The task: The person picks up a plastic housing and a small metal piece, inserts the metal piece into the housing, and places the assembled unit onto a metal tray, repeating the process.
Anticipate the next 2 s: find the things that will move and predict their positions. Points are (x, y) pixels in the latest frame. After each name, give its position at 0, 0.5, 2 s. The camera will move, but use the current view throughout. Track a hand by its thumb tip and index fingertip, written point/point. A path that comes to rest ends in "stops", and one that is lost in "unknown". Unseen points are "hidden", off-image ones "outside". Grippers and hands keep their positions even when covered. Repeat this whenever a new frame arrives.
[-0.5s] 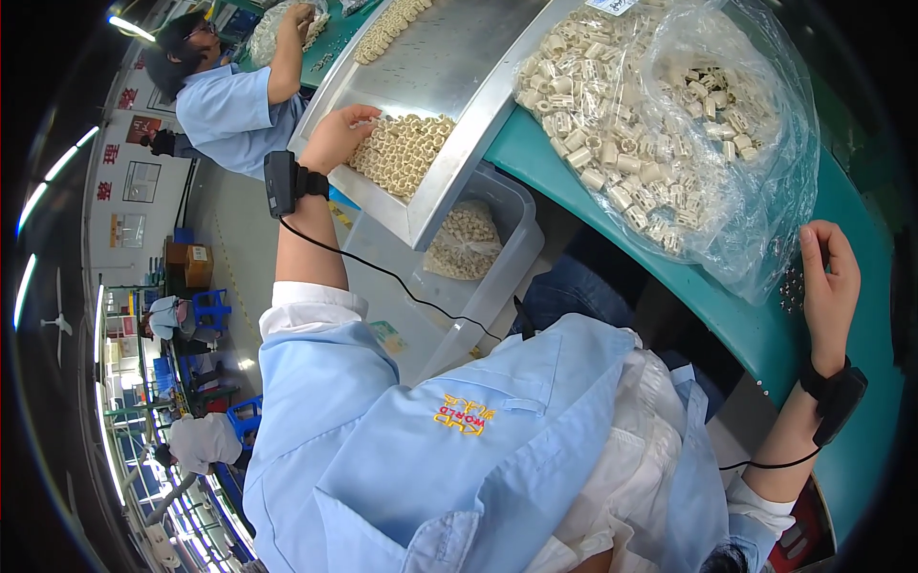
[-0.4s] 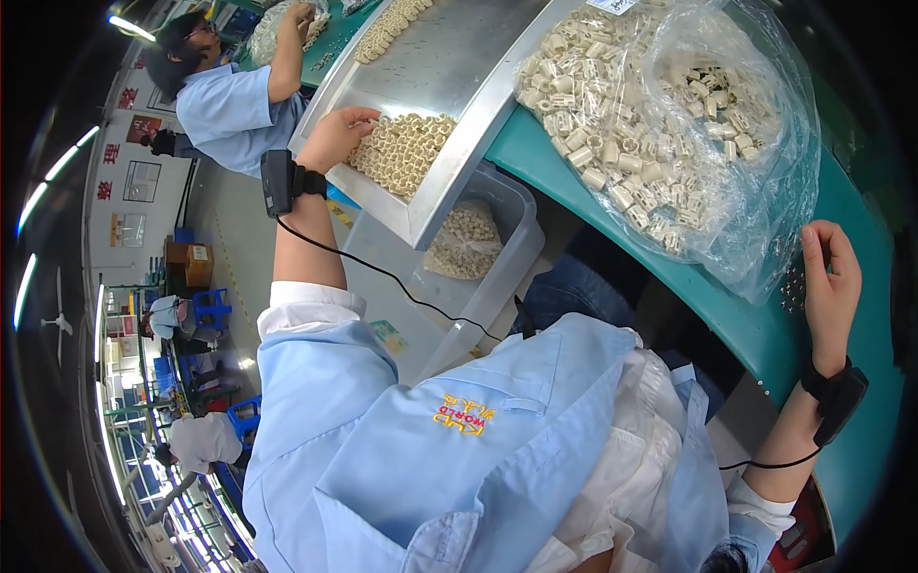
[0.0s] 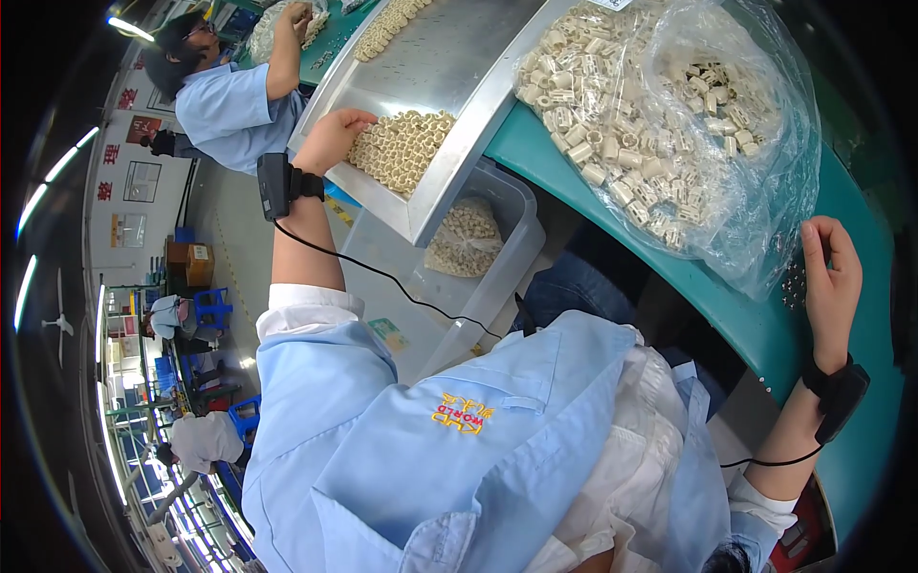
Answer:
left hand: (362, 123)/(371, 120) (568, 90)/(581, 73) (799, 220)/(800, 208)
right hand: (807, 226)/(807, 232) (811, 222)/(810, 226) (783, 262)/(787, 250)

